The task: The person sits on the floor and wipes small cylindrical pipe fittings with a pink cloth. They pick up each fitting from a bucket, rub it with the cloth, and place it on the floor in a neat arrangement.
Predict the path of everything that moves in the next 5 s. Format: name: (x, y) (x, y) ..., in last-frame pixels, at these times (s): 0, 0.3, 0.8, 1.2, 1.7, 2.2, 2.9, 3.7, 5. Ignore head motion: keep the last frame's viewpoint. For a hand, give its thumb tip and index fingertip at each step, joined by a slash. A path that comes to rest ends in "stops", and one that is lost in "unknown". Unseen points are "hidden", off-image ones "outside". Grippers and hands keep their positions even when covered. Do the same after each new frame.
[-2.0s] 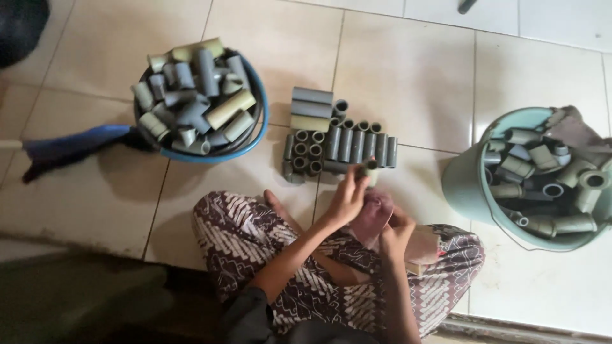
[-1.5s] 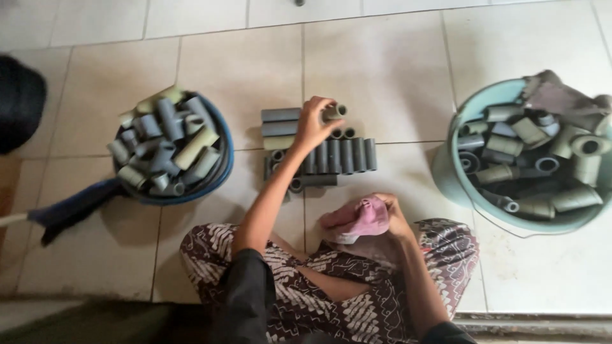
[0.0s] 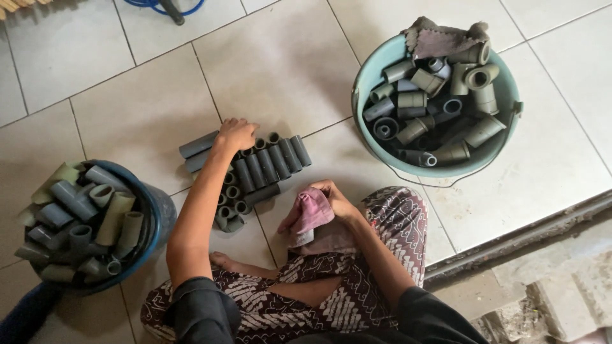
pink cloth: (308, 214) (312, 213) (320, 213) (328, 203) (307, 202) (282, 214) (269, 233) (268, 253) (279, 226)
grey pipe fitting: (379, 110) (379, 110) (382, 105) (386, 101) (294, 197) (276, 198) (271, 208) (270, 213) (267, 208)
left hand: (254, 133)/(255, 129) (367, 89)/(374, 86) (387, 106)/(387, 108) (393, 113)/(390, 82) (299, 203)/(289, 191) (283, 203)/(273, 194) (275, 216)/(263, 203) (270, 224)/(269, 208) (273, 213)/(263, 200)
right hand: (303, 203)/(301, 200) (306, 204)/(302, 199) (309, 198)/(306, 183) (308, 188)/(307, 180) (282, 193)/(281, 188) (271, 211)/(277, 212) (257, 226)/(263, 233) (262, 239)/(273, 251) (275, 228)/(280, 233)

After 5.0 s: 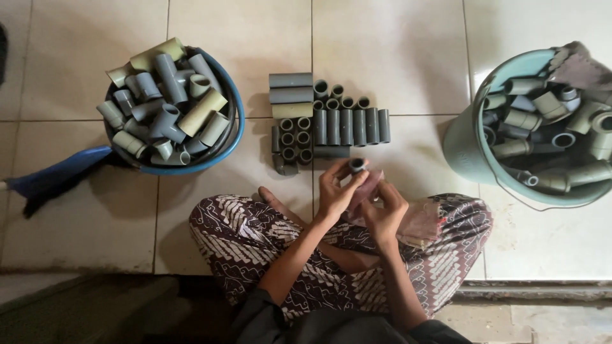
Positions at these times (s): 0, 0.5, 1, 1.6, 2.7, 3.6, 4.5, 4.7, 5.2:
pink cloth: (366, 189) (389, 197) (394, 195) (395, 210) (401, 214) (390, 204) (387, 208) (382, 217) (391, 202)
grey pipe fitting: (357, 168) (376, 185) (383, 184) (381, 197) (391, 197) (380, 184) (370, 196) (372, 200) (379, 192)
left hand: (370, 174)/(362, 159) (389, 186)/(388, 169) (390, 194)/(382, 180) (389, 201)/(396, 184) (393, 215)/(390, 175) (380, 193)/(379, 183) (383, 203)/(385, 184) (384, 208)/(386, 187) (384, 198)/(387, 182)
right hand: (360, 190)/(367, 196) (378, 184)/(378, 189) (381, 192)/(379, 189) (394, 200)/(393, 196) (402, 204)/(403, 214) (377, 201)/(385, 175) (385, 205)/(387, 195) (373, 210)/(373, 203) (385, 200)/(388, 200)

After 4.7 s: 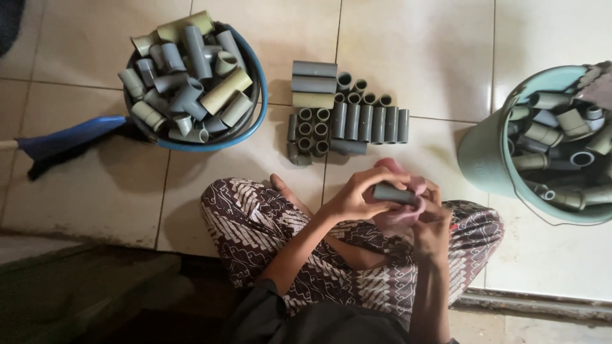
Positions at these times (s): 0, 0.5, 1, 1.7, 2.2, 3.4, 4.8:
pink cloth: (400, 212) (408, 199) (398, 195) (385, 198) (386, 197) (361, 189) (400, 203)
grey pipe fitting: (393, 195) (397, 188) (391, 184) (382, 187) (378, 185) (275, 143) (276, 142)
blue bucket of pipe fittings: (195, 87) (195, 87) (195, 87) (182, 80) (155, 67) stops
left hand: (404, 204)/(410, 182) (402, 195)/(408, 179) (388, 197)/(394, 164) (251, 95)/(255, 92) (274, 123)/(274, 94) (280, 153)/(282, 138) (522, 138)/(528, 121)
right hand: (391, 204)/(392, 198) (402, 196)/(405, 197) (397, 193)/(397, 191) (392, 196)/(391, 193) (383, 186)/(377, 184) (369, 189)/(367, 185) (465, 245)/(465, 240)

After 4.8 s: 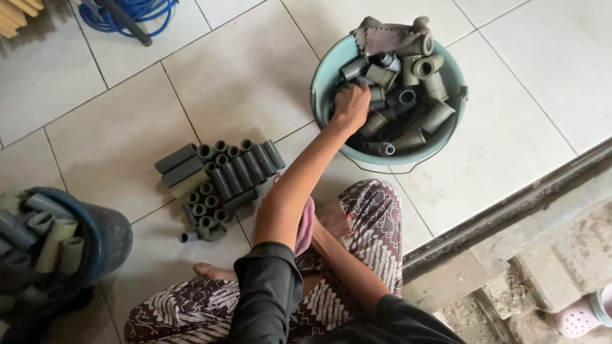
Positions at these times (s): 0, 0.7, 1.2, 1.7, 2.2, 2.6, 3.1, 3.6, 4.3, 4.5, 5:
pink cloth: (305, 226) (295, 209) (262, 235) (247, 246) (261, 223) (266, 207) (263, 208) (262, 215) (265, 216) (262, 206) (262, 208)
olive-green pipe fitting: (374, 95) (296, 155) (238, 227) (221, 227) (232, 221) (241, 216) (243, 218) (239, 225) (244, 220) stops
left hand: (366, 106)/(360, 91) (296, 157)/(287, 139) (250, 227)/(239, 213) (241, 220)/(228, 212) (246, 220)/(230, 210) (253, 221)/(242, 204) (250, 221)/(247, 209) (242, 226)/(246, 220) (254, 226)/(250, 212) (240, 222)/(249, 214) (251, 226)/(244, 215)
right hand: (378, 226)/(378, 219) (289, 199)/(283, 200) (252, 216)/(254, 222) (237, 225)/(239, 233) (252, 223)/(252, 227) (259, 217)/(261, 216) (252, 221)/(257, 215) (253, 224)/(259, 224) (258, 221)/(264, 230) (254, 220)/(261, 223) (255, 220)/(261, 222)

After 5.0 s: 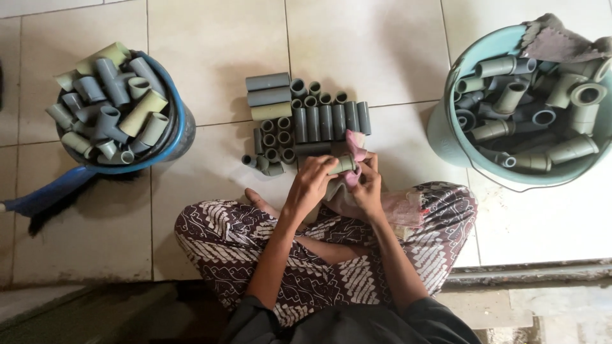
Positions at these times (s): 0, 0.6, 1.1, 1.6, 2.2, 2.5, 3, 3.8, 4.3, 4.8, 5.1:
pink cloth: (354, 162) (357, 161) (353, 174) (346, 177) (358, 165) (367, 167) (372, 168) (366, 171) (355, 167) (351, 180) (365, 176)
olive-green pipe fitting: (342, 164) (343, 165) (308, 159) (326, 177) (340, 169) (345, 169) (341, 172) (344, 167) (337, 173) (338, 178) (347, 182)
left hand: (335, 174)/(336, 161) (338, 176)/(338, 163) (305, 159)/(299, 139) (337, 187)/(334, 161) (337, 178)/(337, 158) (338, 184)/(347, 162) (341, 180)/(338, 160) (334, 177)/(341, 170) (337, 178)/(339, 158) (333, 186)/(336, 169) (346, 190)/(347, 172)
right hand: (344, 171)/(346, 175) (345, 171)/(348, 175) (353, 162)/(342, 171) (330, 186)/(331, 187) (343, 178)/(348, 176) (346, 175)/(349, 177) (349, 180)/(354, 184) (351, 174)/(353, 179) (342, 172)/(345, 165) (341, 172)/(338, 173) (364, 158)/(356, 166)

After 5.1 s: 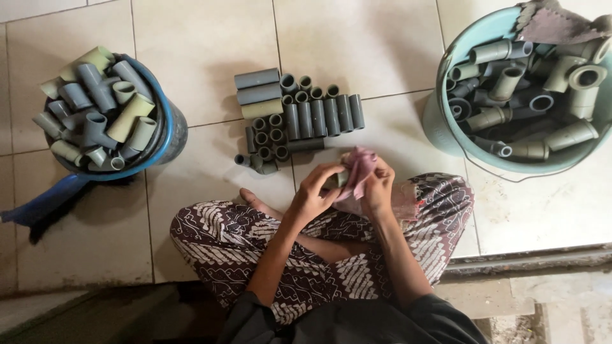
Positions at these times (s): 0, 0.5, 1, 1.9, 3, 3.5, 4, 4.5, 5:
pink cloth: (360, 172) (356, 178) (339, 174) (341, 175) (315, 203) (313, 204) (326, 196) (370, 173) (364, 175)
olive-green pipe fitting: (342, 178) (342, 161) (326, 154) (327, 167) (233, 142) (234, 141) (239, 144) (246, 148) (253, 152)
left hand: (343, 186)/(342, 168) (344, 176)/(336, 160) (328, 169)/(327, 161) (330, 176)/(324, 156) (245, 149)/(228, 129) (241, 148)/(236, 134) (241, 135)/(243, 135) (260, 118)/(256, 123) (508, 105)/(536, 86)
right hand: (358, 153)/(350, 162) (350, 170)/(352, 175) (344, 163)/(341, 171) (335, 164)/(332, 165) (310, 193)/(311, 188) (306, 191)/(305, 189) (325, 189)/(323, 189) (369, 162)/(363, 159) (368, 151)/(365, 140)

